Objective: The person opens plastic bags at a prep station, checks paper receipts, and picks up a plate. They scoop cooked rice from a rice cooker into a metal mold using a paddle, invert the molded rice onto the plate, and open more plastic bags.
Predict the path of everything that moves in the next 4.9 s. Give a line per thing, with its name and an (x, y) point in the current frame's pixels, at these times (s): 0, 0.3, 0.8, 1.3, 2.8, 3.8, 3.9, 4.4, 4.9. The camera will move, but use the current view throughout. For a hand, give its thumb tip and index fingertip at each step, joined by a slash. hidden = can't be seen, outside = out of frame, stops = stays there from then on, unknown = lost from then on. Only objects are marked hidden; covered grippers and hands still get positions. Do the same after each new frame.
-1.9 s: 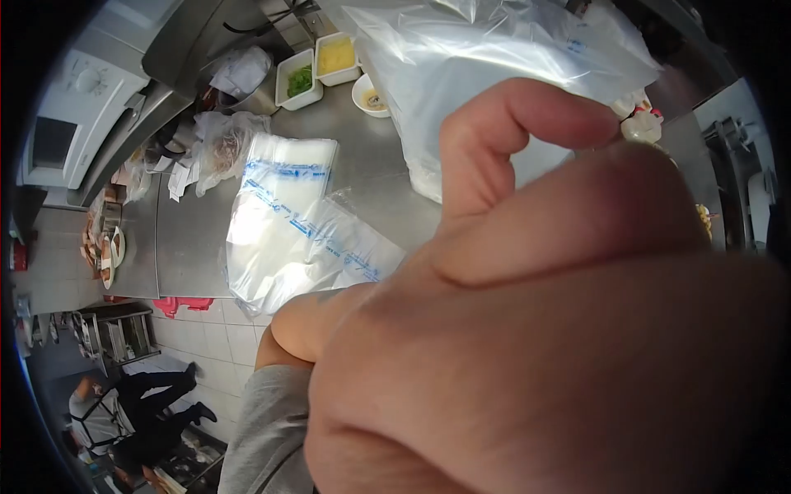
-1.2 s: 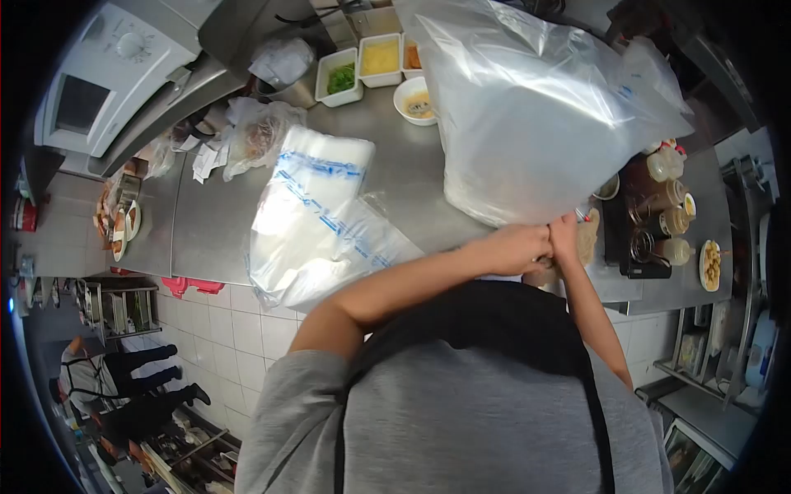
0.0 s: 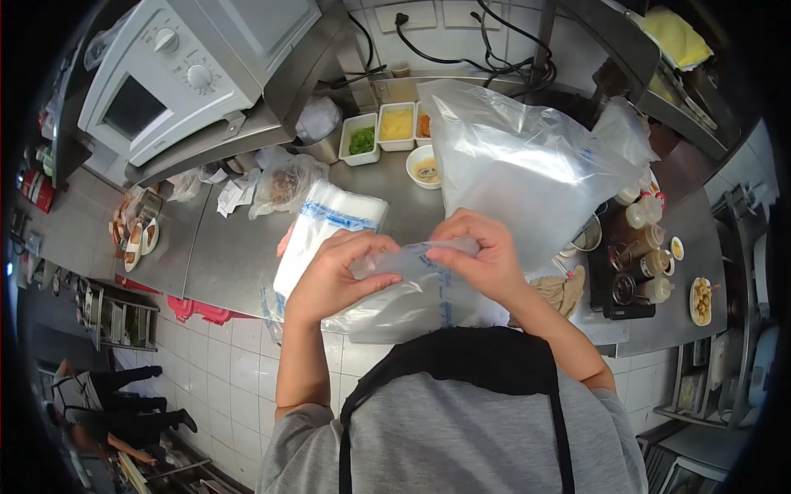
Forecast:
bundle of nested clear plastic bags: (525, 173) (525, 173) (525, 173) (525, 173) (505, 221) (517, 197) stops
clear plastic bag with blue print: (408, 287) (424, 269) (478, 239) (535, 264) (508, 212) (513, 186) stops
clear plastic bag with blue print: hidden hidden hidden hidden hidden (397, 261) (395, 263) (369, 248) (406, 250)
left hand: (398, 277)/(389, 258) (386, 273)/(368, 257) (305, 235)/(293, 231) (399, 243)/(422, 222) (450, 233)/(452, 231) (418, 303)/(415, 277) (400, 287)/(395, 264) (324, 227)/(320, 226) (406, 318)/(413, 303)
right hand: (435, 264)/(434, 228) (481, 240)/(473, 230) (611, 224)/(583, 204) (591, 235)/(571, 215) (532, 241)/(537, 229) (499, 300)/(505, 299) (494, 300)/(500, 298) (478, 291)/(483, 287) (415, 330)/(388, 257)

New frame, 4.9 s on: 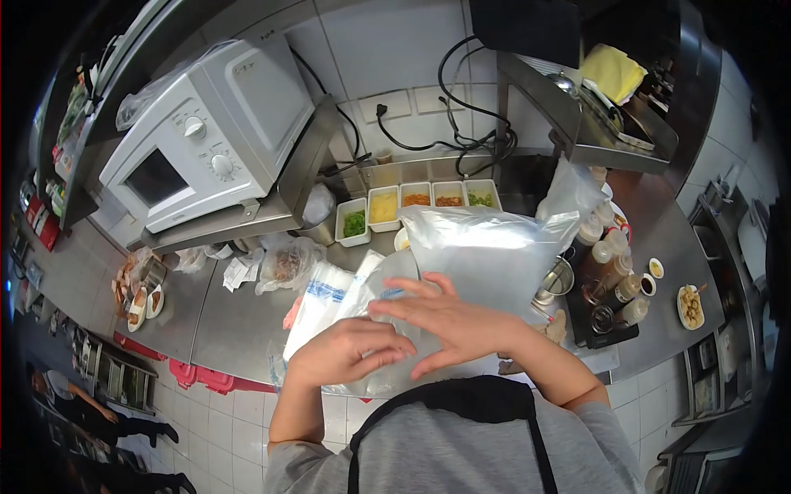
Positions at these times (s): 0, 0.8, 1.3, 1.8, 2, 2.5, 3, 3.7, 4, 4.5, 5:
bundle of nested clear plastic bags: (482, 253) (482, 253) (482, 253) (482, 253) (482, 253) (482, 275) (450, 324) (456, 330) (468, 281) (467, 282) (475, 274)
clear plastic bag with blue print: (395, 309) (414, 334) (465, 336) (485, 287) (479, 280) (476, 274) (447, 327) (455, 332) (467, 283) (467, 282) (476, 272)
left hand: (400, 361)/(405, 349) (389, 293)/(387, 292) (430, 327)/(427, 354) (411, 207)/(421, 223) (426, 276)/(434, 274) (441, 292)/(442, 282) (416, 314)/(416, 304) (413, 348)/(415, 344) (424, 327)/(429, 324) (405, 308)/(400, 303) (447, 309)/(435, 289)
right hand: (407, 367)/(382, 314) (462, 302)/(461, 296) (500, 272)/(486, 277) (545, 223)/(545, 230) (526, 266)/(522, 269) (500, 277)/(496, 275) (470, 309)/(467, 312) (496, 343)/(493, 340) (500, 320)/(501, 312) (499, 313)/(500, 304) (483, 309)/(485, 293)

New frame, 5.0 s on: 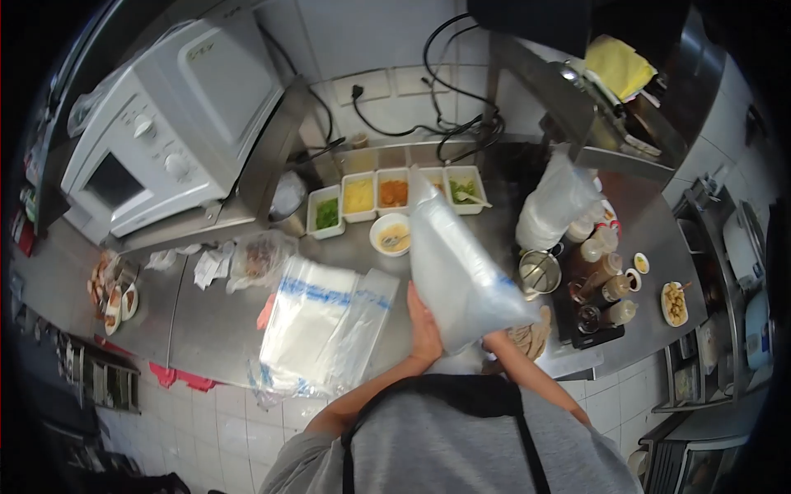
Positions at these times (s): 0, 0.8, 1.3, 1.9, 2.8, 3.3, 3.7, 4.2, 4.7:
bundle of nested clear plastic bags: (460, 278) (461, 271) (461, 251) stops
clear plastic bag with blue print: (460, 274) (461, 267) (461, 247) stops
clear plastic bag with blue print: hidden hidden hidden (353, 337) (303, 391) (301, 341) (201, 387) (373, 374) (499, 359)
left hand: (428, 310)/(414, 287) (441, 325)/(414, 291) (501, 378)/(507, 360) (352, 311)/(343, 310) (314, 371)/(302, 366) (269, 330)/(256, 317) (310, 358)/(313, 269) (371, 310)/(379, 305) (475, 340)/(478, 369)
right hand: (465, 307)/(467, 290) (490, 317)/(480, 301) (509, 305)/(508, 295) (508, 340)/(508, 337) (370, 333)/(375, 327) (394, 294)/(390, 292) (281, 386)/(279, 380) (473, 346)/(479, 345) (543, 275)/(527, 299)

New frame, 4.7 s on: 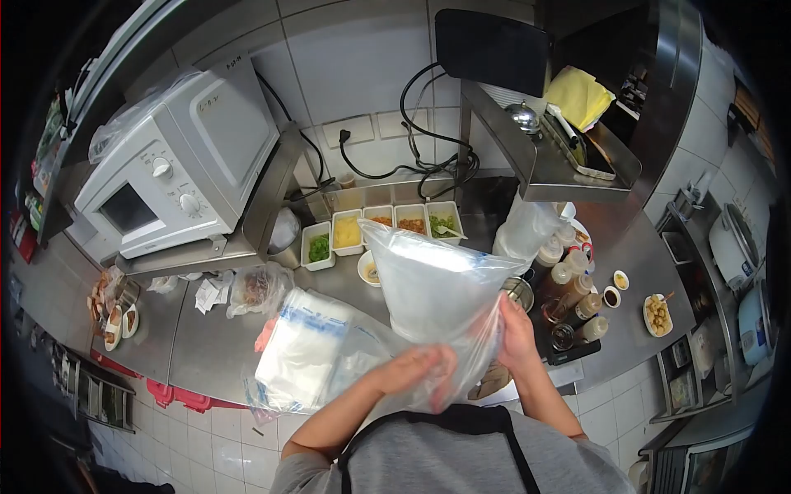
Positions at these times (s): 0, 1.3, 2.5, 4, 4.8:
bundle of nested clear plastic bags: (439, 282) (435, 309) (437, 287) (437, 287) (437, 317)
clear plastic bag with blue print: (451, 364) (433, 302) (439, 283) (439, 283) hidden
clear plastic bag with blue print: hidden hidden (352, 351) (430, 364) (439, 310)
left hand: (438, 352)/(444, 379) (400, 306)/(405, 307) (326, 325)/(317, 320) (377, 347)/(392, 363) (393, 321)/(398, 316)
right hand: (499, 297)/(486, 318) (473, 313)/(472, 313) (436, 357)/(438, 340) (493, 324)/(484, 337) (467, 325)/(470, 317)

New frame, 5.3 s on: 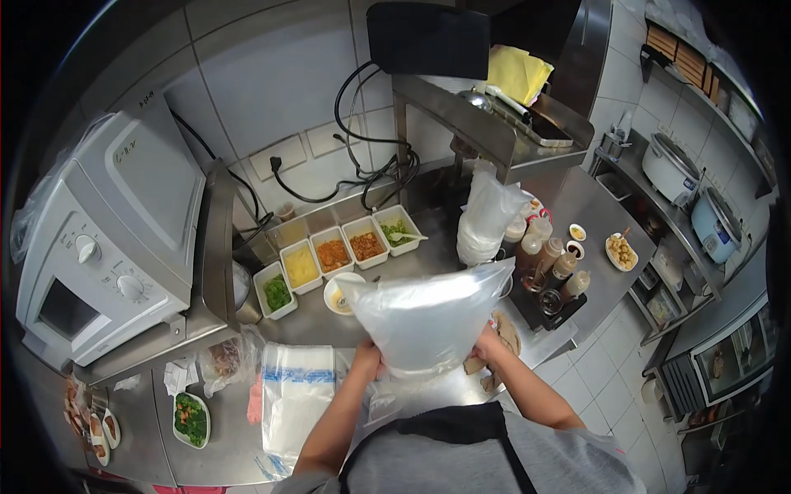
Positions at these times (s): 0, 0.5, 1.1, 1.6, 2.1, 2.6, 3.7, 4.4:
bundle of nested clear plastic bags: (426, 321) (430, 345) (428, 337) (432, 323) (424, 311) (435, 286) stops
clear plastic bag with blue print: (426, 317) (434, 339) (449, 333) (485, 319) (459, 311) (445, 290) stops
clear plastic bag with blue print: hidden hidden hidden hidden hidden hidden (393, 388) (386, 357)
left hand: (383, 339)/(387, 342) (371, 366)/(382, 368) (387, 348)/(382, 327) (382, 338)/(377, 308) (421, 347)/(402, 323) (461, 392)/(463, 367) (381, 371)/(385, 358) (325, 348)/(331, 336)
right hand: (461, 321)/(455, 325) (459, 368)/(458, 357) (453, 319)/(441, 308) (467, 316)/(445, 304) (440, 326)/(438, 309) (448, 385)/(459, 361) (407, 402)/(411, 314) (453, 336)/(452, 346)

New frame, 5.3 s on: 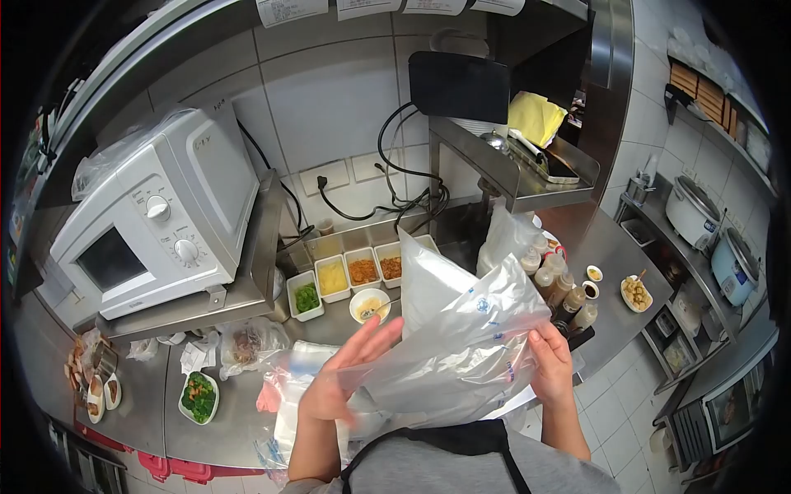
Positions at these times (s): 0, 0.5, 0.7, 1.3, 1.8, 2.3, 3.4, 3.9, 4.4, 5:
bundle of nested clear plastic bags: (442, 284) (442, 284) (442, 284) (442, 284) (442, 284) (442, 284) (425, 339) (425, 320) (436, 355) (421, 340)
clear plastic bag with blue print: (445, 358) (433, 380) (433, 389) (418, 353) (450, 319) (432, 309) (432, 335) (428, 317) (437, 354) (421, 337)
left hand: (356, 414)/(381, 318) (379, 349)/(388, 335) (378, 356)/(384, 354) (396, 261)/(397, 276) (403, 280)/(410, 292) (381, 344)/(390, 353) (386, 385)/(383, 378) (404, 387)/(365, 340) (398, 397)/(390, 363) (339, 324)/(329, 298)
right hand: (533, 334)/(515, 323) (490, 361)/(488, 351) (493, 351)/(495, 355) (519, 315)/(523, 318) (453, 316)/(454, 316) (438, 313)/(440, 311) (429, 306)/(431, 300) (434, 308)/(436, 299) (455, 303)/(448, 287) (486, 46)/(500, 48)

